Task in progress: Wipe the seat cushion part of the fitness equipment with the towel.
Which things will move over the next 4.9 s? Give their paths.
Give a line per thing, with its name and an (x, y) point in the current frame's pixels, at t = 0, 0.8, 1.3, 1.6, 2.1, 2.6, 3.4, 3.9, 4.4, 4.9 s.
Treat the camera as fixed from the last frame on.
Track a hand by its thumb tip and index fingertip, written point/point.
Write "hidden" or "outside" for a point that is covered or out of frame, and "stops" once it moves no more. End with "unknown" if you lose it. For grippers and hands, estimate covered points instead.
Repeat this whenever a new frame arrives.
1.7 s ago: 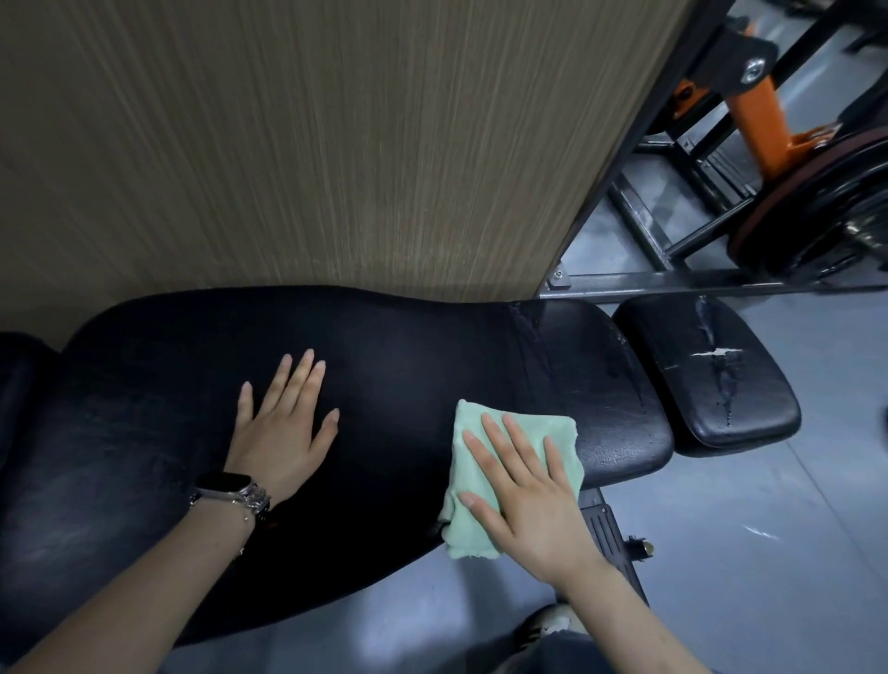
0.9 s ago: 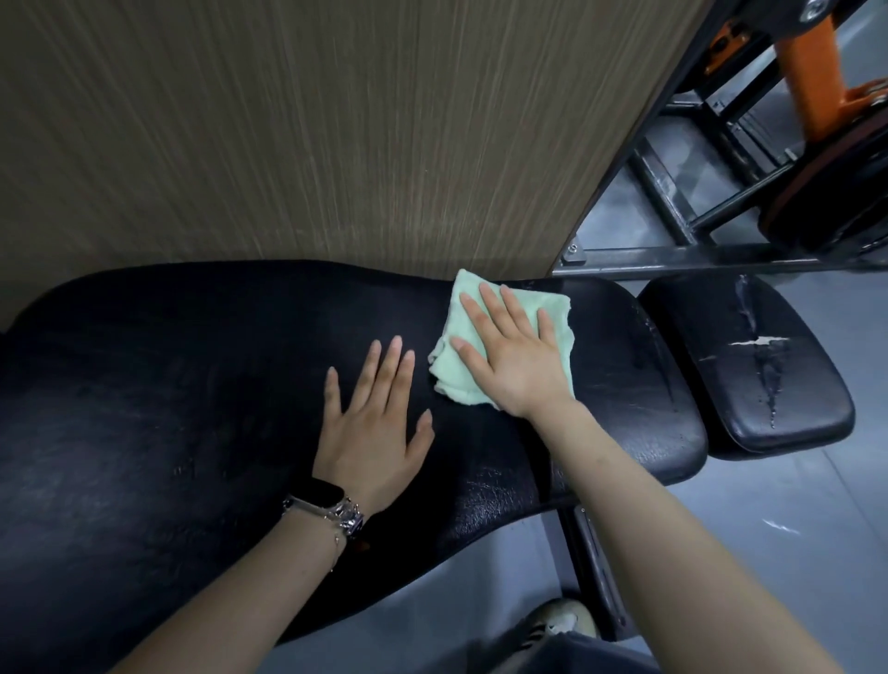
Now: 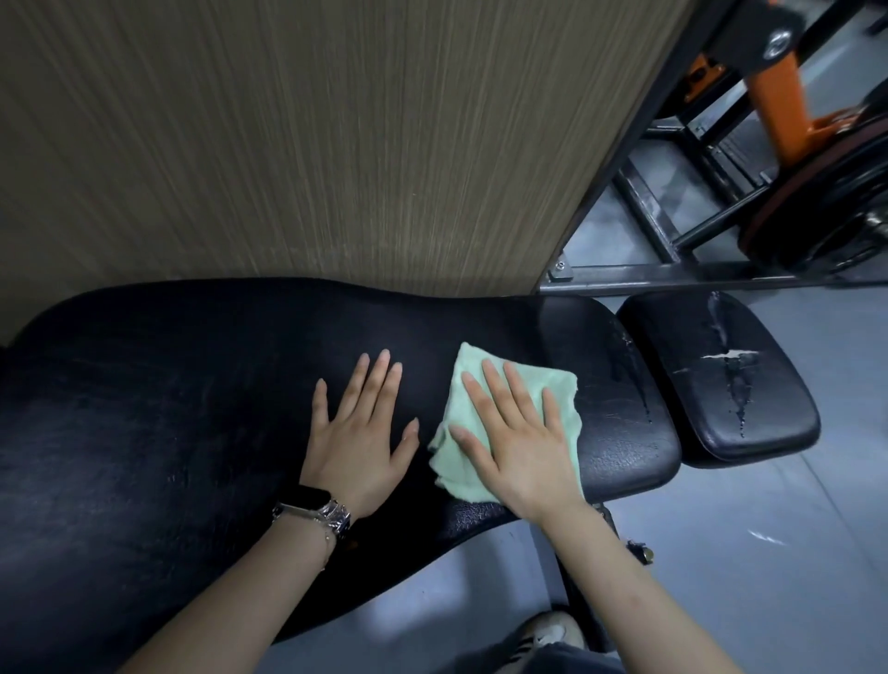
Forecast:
light green towel: (508, 424) (540, 447) (516, 338) (513, 327) (545, 410) (583, 480) (552, 338) (557, 344) (594, 446) (645, 470)
left hand: (411, 418)/(392, 365) (412, 416)/(392, 364) (411, 416)/(391, 365) (412, 416)/(392, 364) (414, 417)/(393, 359) (414, 417)/(393, 361) (414, 416)/(392, 358) (415, 415)/(394, 358) (417, 418)/(396, 361) (501, 424)/(485, 379)
right hand: (460, 421)/(467, 371) (494, 444)/(498, 393) (476, 335)/(482, 294) (474, 317)/(482, 282) (501, 411)/(504, 357) (542, 493)/(537, 432) (516, 336)/(517, 298) (519, 340)/(525, 302) (555, 449)/(551, 393) (613, 479)/(602, 423)

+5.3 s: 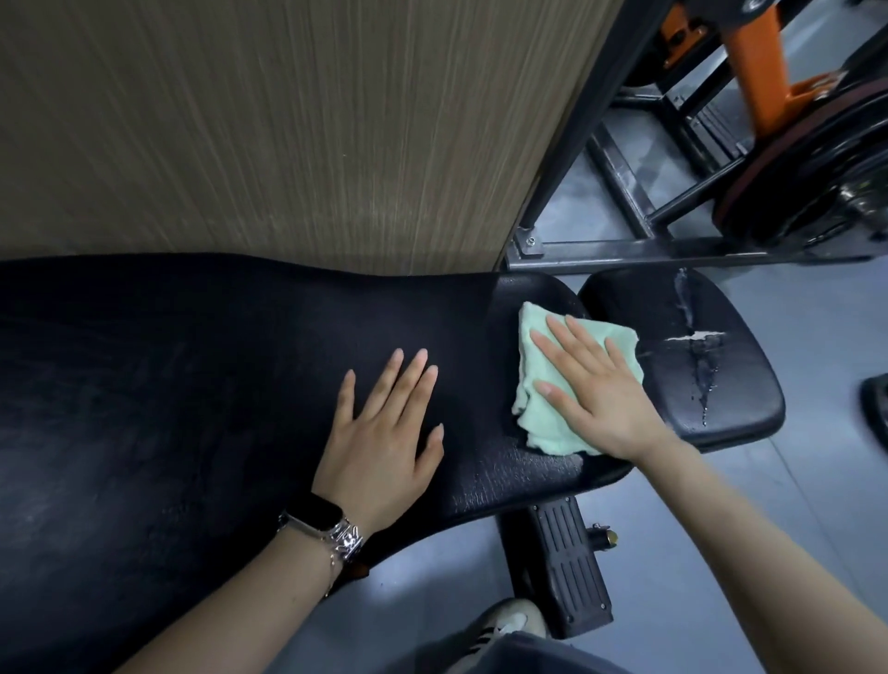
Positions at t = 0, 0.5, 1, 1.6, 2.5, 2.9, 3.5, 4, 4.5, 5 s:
light green towel: (577, 379) (549, 313) (594, 410) (584, 445) (529, 304) (544, 370) (568, 382) (550, 319) (400, 321) (350, 332)
left hand: (436, 424)/(424, 371) (436, 423)/(427, 368) (436, 425)/(426, 373) (355, 400)/(348, 345) (344, 395)/(343, 340) (344, 395)/(344, 340) (308, 401)/(304, 348) (284, 399)/(276, 342) (284, 398)/(276, 340) (267, 404)/(250, 349)
right hand: (544, 381)/(535, 329) (515, 308)/(511, 267) (555, 412)/(552, 357) (548, 451)/(543, 381) (491, 294)/(497, 256) (503, 371)/(508, 316) (531, 378)/(534, 321) (511, 304)/(527, 268) (352, 315)/(367, 264) (297, 337)/(304, 282)

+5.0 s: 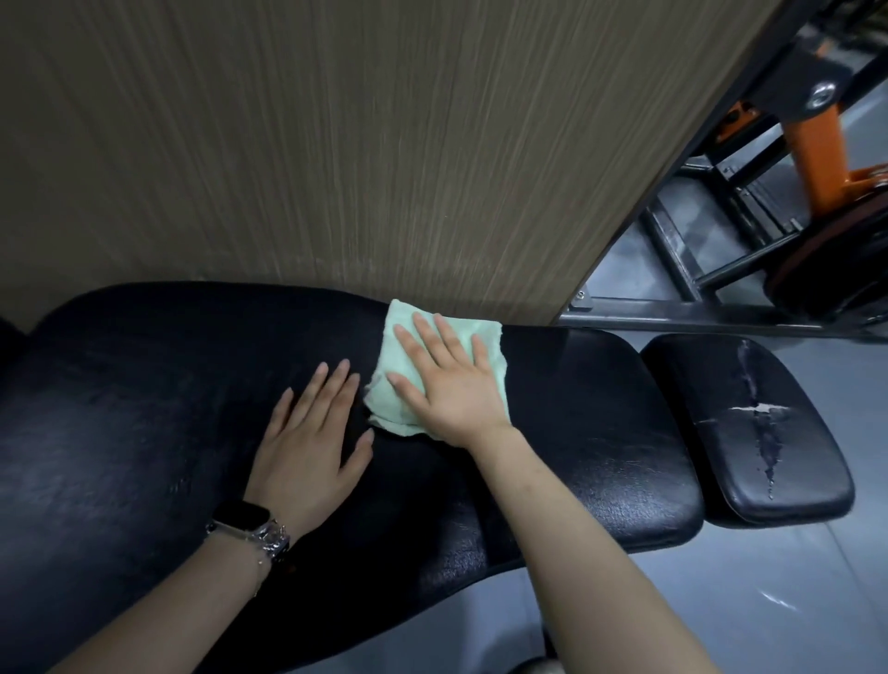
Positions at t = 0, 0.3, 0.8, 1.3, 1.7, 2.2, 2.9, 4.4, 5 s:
light green towel: (438, 371) (549, 376) (633, 393) (414, 358) (303, 351) (366, 352) (259, 339) (368, 348) (133, 380)
left hand: (368, 429)/(352, 377) (361, 438)/(349, 381) (294, 475)/(291, 410) (276, 495)/(279, 429) (260, 505)/(268, 441) (241, 516)/(250, 445) (195, 538)/(210, 462) (187, 543)/(201, 465) (151, 592)/(177, 511)
right hand: (395, 371)/(402, 323) (513, 374)/(516, 328) (590, 380)/(607, 347) (367, 351)/(385, 306) (247, 352)/(269, 300) (318, 354)/(330, 306) (200, 341)/(220, 291) (316, 348)/(340, 304) (50, 389)/(80, 325)

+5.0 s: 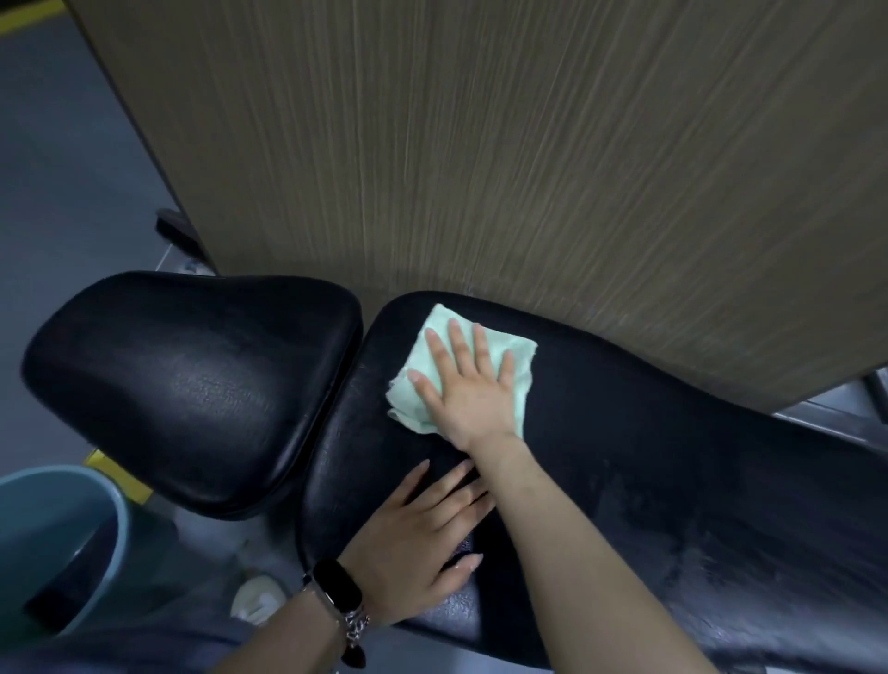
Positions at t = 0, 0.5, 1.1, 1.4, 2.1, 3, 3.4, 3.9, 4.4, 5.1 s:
light green towel: (463, 377) (389, 380) (569, 438) (624, 460) (401, 410) (627, 466) (723, 499) (628, 475) (776, 530) (765, 528)
left hand: (476, 557)/(489, 496) (455, 551)/(470, 493) (474, 556)/(494, 496) (472, 555)/(494, 503) (466, 558)/(496, 504) (476, 549)/(496, 511) (486, 551)/(505, 507) (530, 565)/(546, 510) (572, 568)/(572, 511) (617, 579)/(626, 518)
right hand: (416, 368)/(432, 323) (339, 377)/(352, 332) (530, 442)/(525, 384) (580, 458)/(582, 401) (347, 410)/(360, 360) (584, 469)/(572, 412) (684, 501)/(660, 438) (587, 477)/(571, 414) (742, 531)/(709, 462) (731, 525)/(699, 454)

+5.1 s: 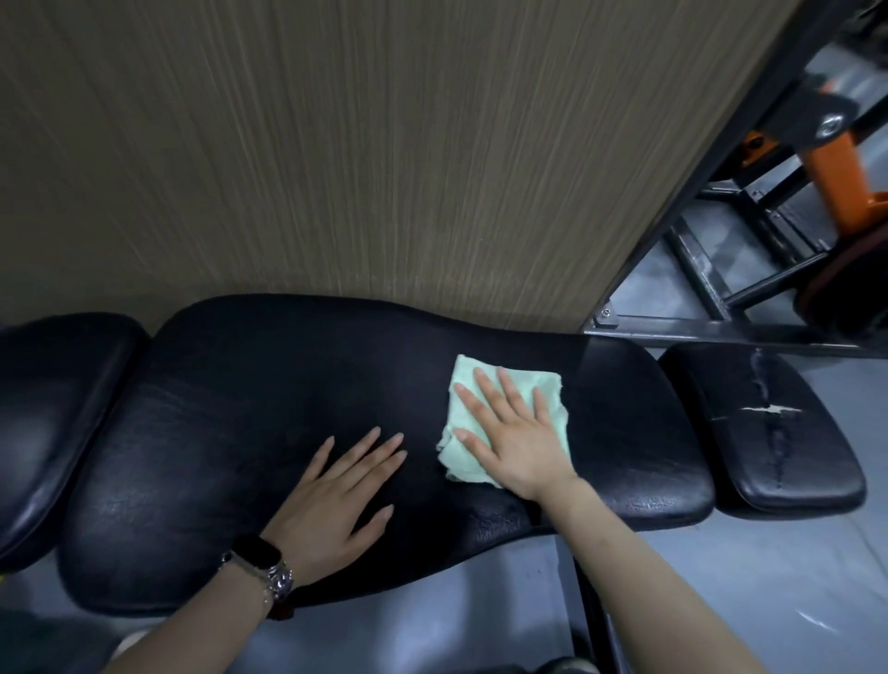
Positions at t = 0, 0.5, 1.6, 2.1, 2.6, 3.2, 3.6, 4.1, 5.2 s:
light green towel: (504, 422) (548, 426) (665, 447) (612, 468) (563, 474) (581, 473) (452, 495) (379, 505) (306, 524)
left hand: (388, 504)/(401, 451) (401, 499)/(412, 446) (453, 428)/(458, 380) (428, 425)/(441, 386) (388, 423)/(404, 382) (319, 411)/(339, 370) (299, 408)/(323, 367) (292, 407)/(314, 367) (231, 398)/(256, 358)
right hand: (464, 427)/(459, 378) (512, 435)/(495, 388) (632, 450)/(617, 405) (569, 464)/(567, 421) (520, 476)/(517, 431) (539, 470)/(547, 423) (403, 498)/(413, 447) (322, 514)/(331, 457) (244, 534)/(267, 474)

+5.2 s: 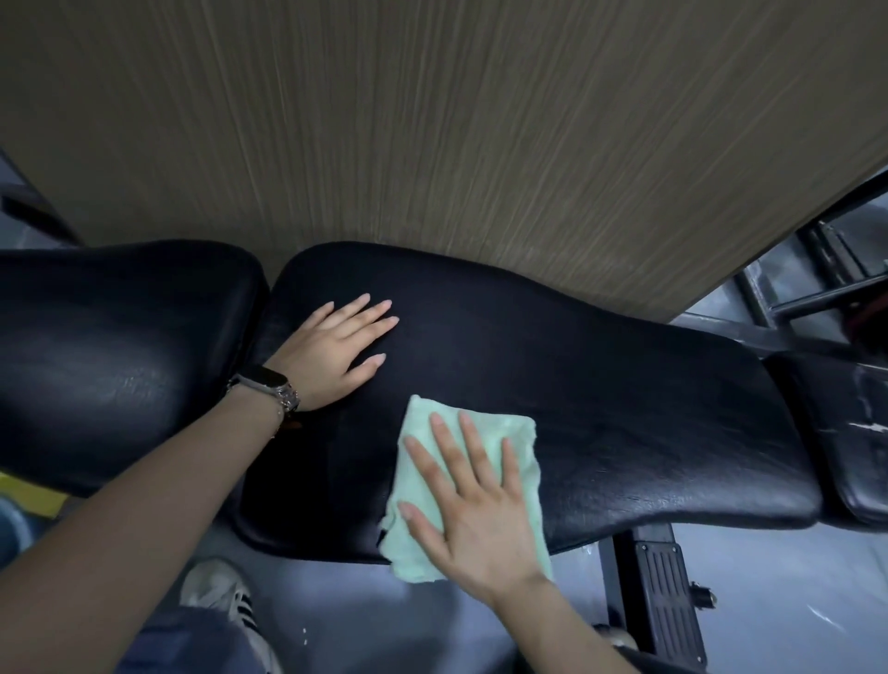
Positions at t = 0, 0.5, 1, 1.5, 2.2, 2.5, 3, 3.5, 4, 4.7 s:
light green towel: (465, 491) (404, 490) (506, 498) (430, 491) (280, 466) (290, 477) (417, 484) (304, 466) (305, 422) (307, 319)
left hand: (381, 354)/(393, 314) (373, 353)/(389, 315) (319, 346)/(337, 316) (228, 328)/(251, 289) (217, 327)/(251, 287) (215, 325)/(248, 287) (211, 327)/(246, 287) (211, 326)/(246, 285) (211, 324)/(239, 278) (190, 341)/(211, 294)
right hand: (408, 493)/(415, 435) (342, 500)/(353, 439) (450, 505)/(459, 447) (371, 493)/(392, 432) (203, 478)/(238, 417) (213, 498)/(239, 427) (360, 487)/(379, 431) (229, 473)/(265, 415) (246, 431)/(253, 382) (255, 311)/(270, 271)

